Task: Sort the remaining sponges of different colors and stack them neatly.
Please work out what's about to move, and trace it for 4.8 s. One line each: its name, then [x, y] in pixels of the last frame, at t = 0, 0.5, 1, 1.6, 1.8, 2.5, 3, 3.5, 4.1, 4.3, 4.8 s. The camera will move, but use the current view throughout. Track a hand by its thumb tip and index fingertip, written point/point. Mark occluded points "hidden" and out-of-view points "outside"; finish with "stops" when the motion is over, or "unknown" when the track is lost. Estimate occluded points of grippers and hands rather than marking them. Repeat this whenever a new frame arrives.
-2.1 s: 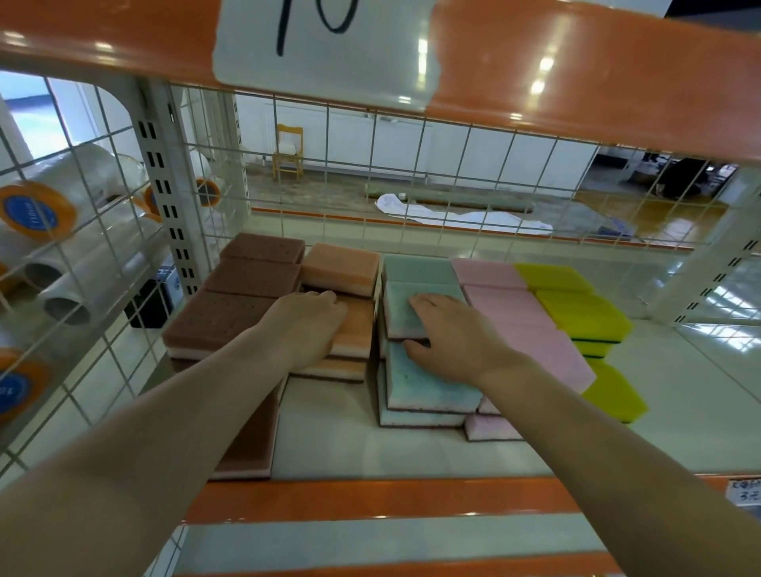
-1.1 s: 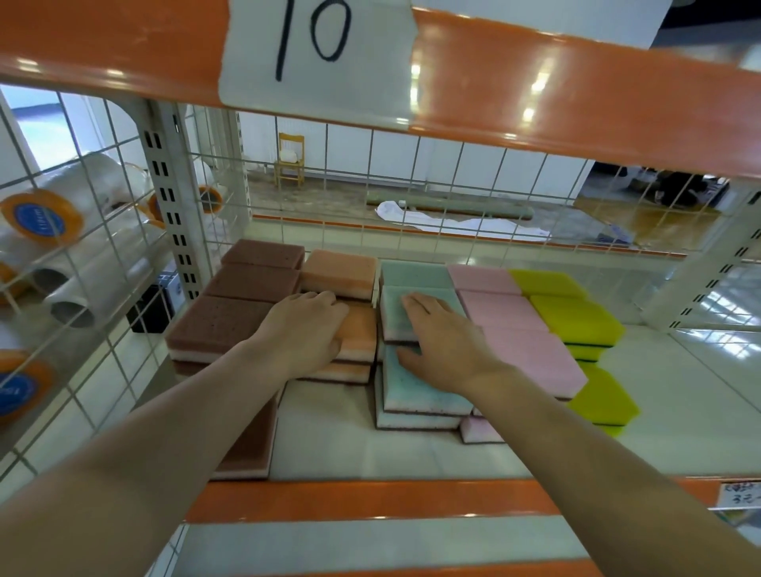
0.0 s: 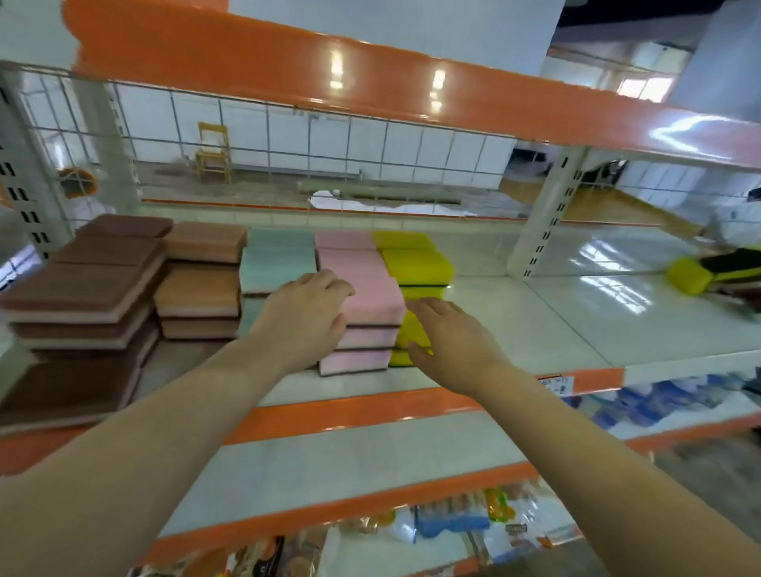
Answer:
yellow sponge with green scouring pad: [688, 276] [688, 276] [688, 276] [688, 276] [688, 276] [688, 276] [688, 276] [688, 276] [688, 277] [681, 277] [673, 279]
yellow sponge with green scouring pad: [732, 265] [732, 265] [732, 265] [732, 265] [732, 265] [732, 265] [732, 265] [732, 265] [737, 266] [727, 269] [713, 269]
left hand: [342, 307]/[352, 286] [482, 354]/[479, 332] [590, 367]/[597, 343] [632, 324]/[635, 313] [646, 327]/[647, 319] [745, 338]/[739, 330] outside/[757, 317] [739, 286]/[725, 274] [730, 276]/[704, 262] [725, 277]/[697, 263] [718, 277]/[689, 270]
right hand: [404, 336]/[400, 291] [541, 381]/[531, 333] [653, 399]/[643, 357] [703, 356]/[699, 333] [718, 358]/[713, 337] outside outside outside outside outside/[756, 248] [748, 272]/[734, 252]

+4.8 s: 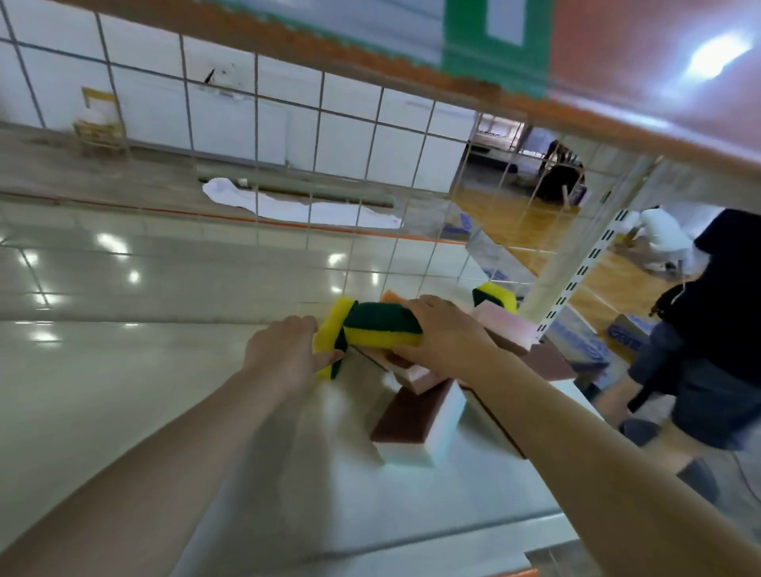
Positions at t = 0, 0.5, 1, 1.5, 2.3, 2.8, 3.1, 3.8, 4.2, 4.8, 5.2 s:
yellow sponge with green scouring pad: [333, 335] [335, 332] [275, 335] [47, 387] outside hidden hidden hidden hidden hidden outside
yellow sponge with green scouring pad: [384, 325] [383, 323] [334, 321] [143, 368] outside outside outside outside outside stops
left hand: [344, 346]/[317, 324] [340, 341]/[318, 339] [271, 343]/[248, 345] [11, 415]/outside unknown
right hand: [388, 342]/[390, 298] [391, 342]/[392, 297] [337, 344]/[343, 295] [124, 404]/[143, 336] outside outside outside outside unknown

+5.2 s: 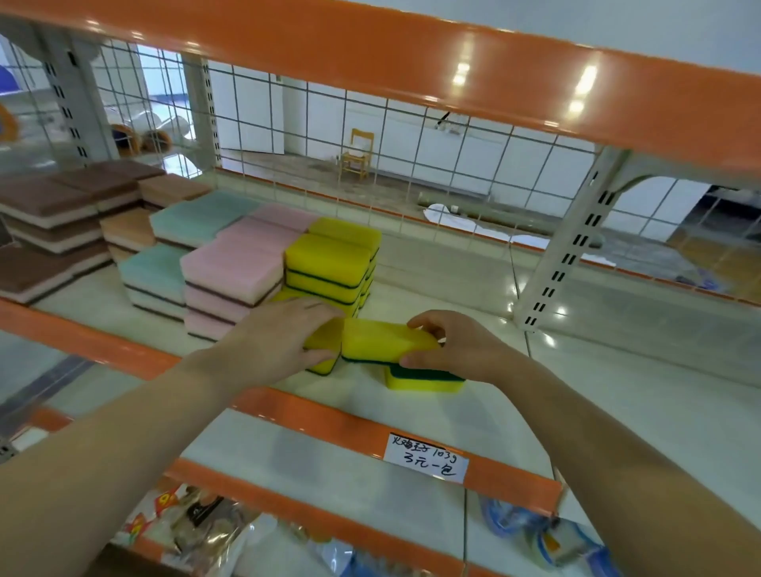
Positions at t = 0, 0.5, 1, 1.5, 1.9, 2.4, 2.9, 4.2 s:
yellow sponge with green scouring pad: [388, 343] [389, 312] [326, 298] [285, 290] [280, 291] [276, 292] [286, 299] [286, 299]
left hand: [342, 349]/[353, 302] [290, 314]/[289, 280] [259, 306]/[259, 249] [236, 323]/[253, 291] [240, 323]/[257, 295] [253, 312]/[276, 262] [311, 318]/[322, 302] [393, 348]/[407, 331]
right hand: [397, 359]/[403, 320] [390, 333]/[400, 286] [336, 323]/[352, 281] [304, 320]/[333, 283] [303, 325]/[332, 288] [303, 324]/[331, 286] [372, 344]/[389, 300] [434, 391]/[440, 349]

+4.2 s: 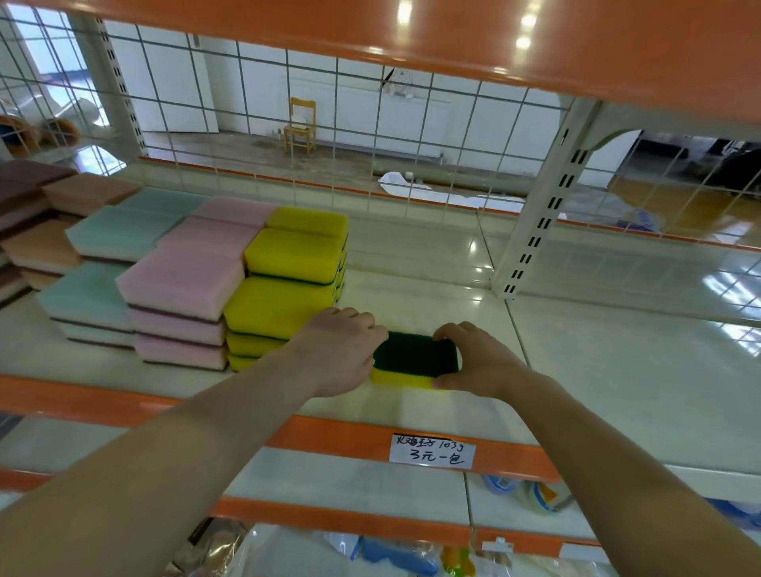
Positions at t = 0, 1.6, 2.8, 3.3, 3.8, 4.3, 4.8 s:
yellow sponge with green scouring pad: [413, 359] [396, 335] [284, 272] [261, 283] [257, 288] stops
left hand: [382, 345]/[394, 324] [377, 306]/[372, 297] [228, 299]/[237, 244] unknown
right hand: [430, 381]/[429, 335] [421, 360]/[411, 277] [314, 310]/[324, 237] [296, 311]/[303, 245] [288, 307]/[300, 252] [290, 310]/[298, 262] [293, 308]/[292, 264]

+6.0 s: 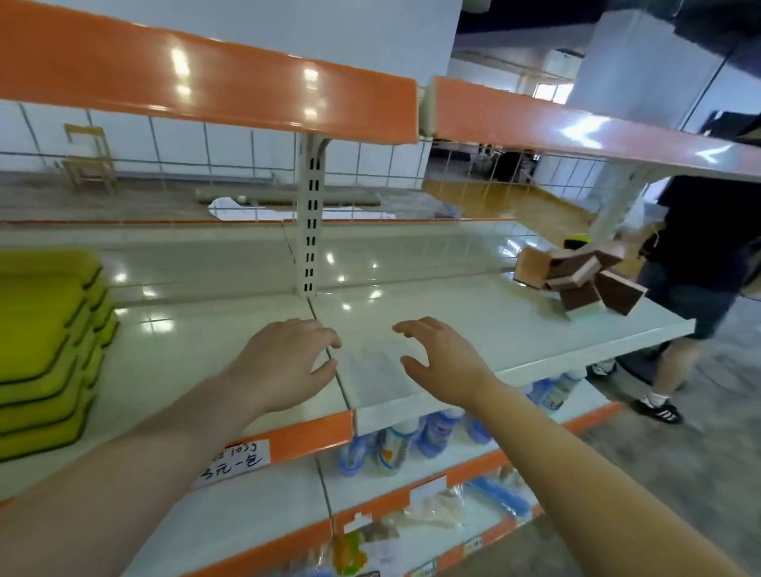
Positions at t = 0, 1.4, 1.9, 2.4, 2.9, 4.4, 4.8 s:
brown sponge with white middle layer: [573, 271] [573, 271] [573, 271] [576, 272] [573, 272] [563, 276] [542, 282]
left hand: [344, 349]/[351, 329] [528, 289]/[525, 279] [559, 284]/[551, 272] [584, 279]/[568, 276] [587, 275]/[574, 270] [582, 279]/[554, 274] [560, 286]/[530, 283]
right hand: [397, 349]/[389, 315] [582, 305]/[576, 289] [610, 290]/[605, 275] [638, 285]/[634, 269] [628, 292]/[626, 278] [652, 293]/[650, 287] [642, 296]/[641, 288]

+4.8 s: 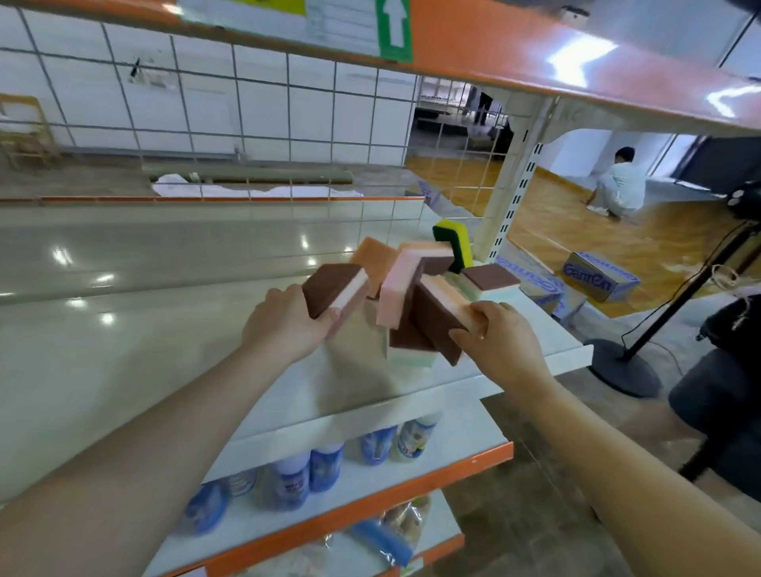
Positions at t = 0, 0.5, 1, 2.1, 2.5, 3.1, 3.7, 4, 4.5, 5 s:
brown sponge with white middle layer: [335, 294] [257, 342] [182, 384] outside hidden hidden hidden hidden hidden hidden
orange sponge with brown scouring pad: [441, 315] [364, 357] [305, 398] outside outside hidden hidden hidden hidden hidden
left hand: [333, 304]/[302, 297] [241, 357]/[217, 350] [155, 403]/[132, 390] outside unknown
right hand: [455, 323]/[465, 308] [367, 368]/[384, 351] [304, 413]/[328, 384] outside unknown

